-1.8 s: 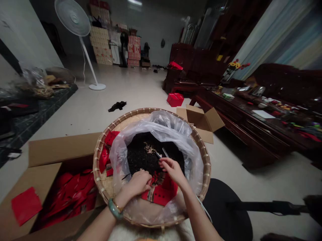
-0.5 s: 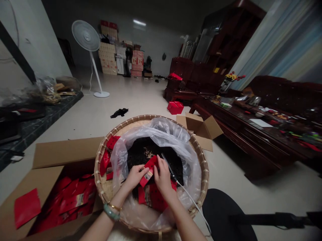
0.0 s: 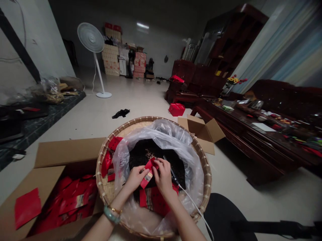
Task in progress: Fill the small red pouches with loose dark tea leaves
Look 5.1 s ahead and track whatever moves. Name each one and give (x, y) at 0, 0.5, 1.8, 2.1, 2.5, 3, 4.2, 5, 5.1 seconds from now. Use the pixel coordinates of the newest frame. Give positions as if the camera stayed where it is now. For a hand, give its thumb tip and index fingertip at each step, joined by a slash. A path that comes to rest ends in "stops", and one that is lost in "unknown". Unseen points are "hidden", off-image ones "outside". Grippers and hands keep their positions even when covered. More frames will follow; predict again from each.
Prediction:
small red foil pouch: (148, 173) (147, 165) (147, 168) (141, 162) (137, 160) stops
left hand: (150, 170)/(148, 175) (143, 163)/(144, 161) (147, 175)/(148, 162) (144, 166)/(139, 156) (141, 162)/(134, 153) stops
right hand: (156, 167)/(154, 161) (155, 165)/(152, 163) (153, 158)/(145, 166) (162, 159)/(156, 163) (150, 184)/(155, 159) (131, 171)/(130, 157) (153, 156)/(153, 149) (155, 153)/(155, 152) (157, 154)/(154, 155)

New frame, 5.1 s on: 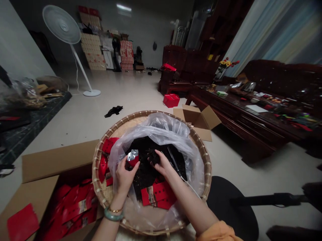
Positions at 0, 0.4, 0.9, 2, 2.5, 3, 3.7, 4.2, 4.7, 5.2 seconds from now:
small red foil pouch: (132, 161) (133, 161) (135, 161) (143, 164) (143, 163) (139, 162) (140, 166) (142, 170) (147, 172) (144, 170)
handful of dark tea leaves: (153, 157) (153, 157) (155, 157) (150, 154) (146, 157) hidden hidden hidden hidden hidden
left hand: (138, 161)/(129, 154) (138, 162)/(130, 155) (139, 163)/(132, 156) (145, 167)/(141, 157) (146, 167)/(141, 158) (143, 164)/(136, 156) (141, 168)/(138, 157) (150, 175)/(147, 169) (151, 179)/(148, 171) (149, 175)/(146, 168)
right hand: (155, 151)/(152, 152) (159, 150)/(153, 151) (160, 150)/(155, 149) (158, 143)/(150, 144) (160, 143)/(150, 144) (147, 156)/(147, 152) (144, 168)/(141, 168) (147, 166)/(149, 171) (153, 169)/(149, 173) (152, 163)/(149, 163)

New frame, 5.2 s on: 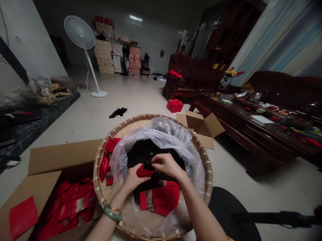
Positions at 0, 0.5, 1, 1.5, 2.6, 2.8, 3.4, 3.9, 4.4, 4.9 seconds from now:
black corded heat-sealing tongs: (174, 169) (174, 169) (174, 169) (174, 169) (174, 169) (174, 169) (174, 169) (174, 169) (174, 169) (168, 165)
left hand: (149, 177)/(146, 170) (150, 174)/(147, 165) (149, 164)/(150, 164) (152, 174)/(149, 170) (152, 178)/(151, 171) (153, 174)/(151, 166) (150, 163)/(151, 163) (151, 168)/(150, 167) (150, 168)/(149, 166) (148, 165)/(148, 164)
right hand: (153, 166)/(150, 165) (151, 167)/(151, 156) (152, 162)/(152, 163) (150, 171)/(151, 169) (149, 171)/(151, 173) (150, 167)/(150, 171) (150, 162)/(151, 163) (149, 164)/(148, 166) (150, 163)/(149, 166) (171, 169)/(173, 158)

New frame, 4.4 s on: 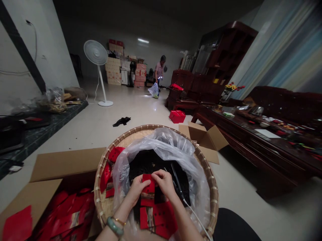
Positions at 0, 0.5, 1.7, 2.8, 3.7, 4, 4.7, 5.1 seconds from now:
black corded heat-sealing tongs: (177, 183) (172, 177) (161, 178) (157, 180) (158, 178) (157, 176) (157, 177) (159, 180)
left hand: (153, 180)/(152, 178) (151, 177)/(151, 176) (156, 187)/(154, 181) (146, 172)/(149, 172) (150, 174)/(153, 181) (150, 175)/(154, 181) (149, 174)/(154, 181) (148, 172)/(151, 171)
right hand: (152, 175)/(151, 178) (173, 183)/(176, 171) (160, 185)/(157, 176) (157, 183)/(153, 184) (158, 183)/(157, 177) (158, 183)/(156, 180) (156, 180)/(154, 177) (155, 184)/(152, 178)

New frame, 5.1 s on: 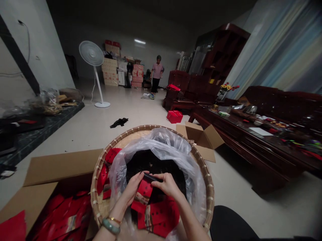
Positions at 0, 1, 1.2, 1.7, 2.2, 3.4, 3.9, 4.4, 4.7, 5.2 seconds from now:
small red foil pouch: (152, 216) (152, 216) (152, 216) (152, 216) (152, 216) (149, 194) stops
black corded heat-sealing tongs: (155, 179) (155, 183) (156, 183) (166, 173) (171, 181) stops
left hand: (144, 172)/(148, 171) (146, 174)/(149, 176) (147, 173)/(150, 174) (149, 179)/(149, 178) (148, 177)/(148, 181) (153, 185)/(151, 184) (152, 182)/(149, 182) stops
right hand: (152, 184)/(149, 178) (151, 187)/(148, 182) (152, 185)/(149, 183) (164, 177)/(166, 170) (147, 178)/(149, 182) (160, 181)/(157, 172) (158, 183)/(156, 172) (159, 184)/(154, 177) stops

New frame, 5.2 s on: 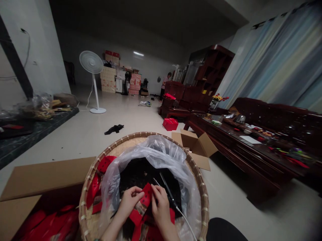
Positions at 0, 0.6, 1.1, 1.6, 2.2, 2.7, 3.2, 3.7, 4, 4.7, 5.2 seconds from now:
small red foil pouch: (141, 204) (142, 206) (143, 195) (145, 197) (144, 199) (146, 201) (148, 196) (147, 199) (137, 186) (123, 181) (124, 181)
left hand: (145, 192)/(143, 194) (145, 194)/(144, 196) (142, 188)/(144, 188) (143, 187)/(145, 194) (141, 187)/(141, 195) (140, 188)/(140, 188) (145, 197)/(145, 184) (138, 204)/(148, 187) (137, 197)/(141, 182) (130, 181)/(120, 176) (130, 183)/(120, 176)
right hand: (154, 195)/(150, 185) (153, 193)/(152, 192) (154, 192)/(153, 196) (149, 194)/(145, 200) (149, 199)/(140, 199) (150, 199)/(143, 198) unknown

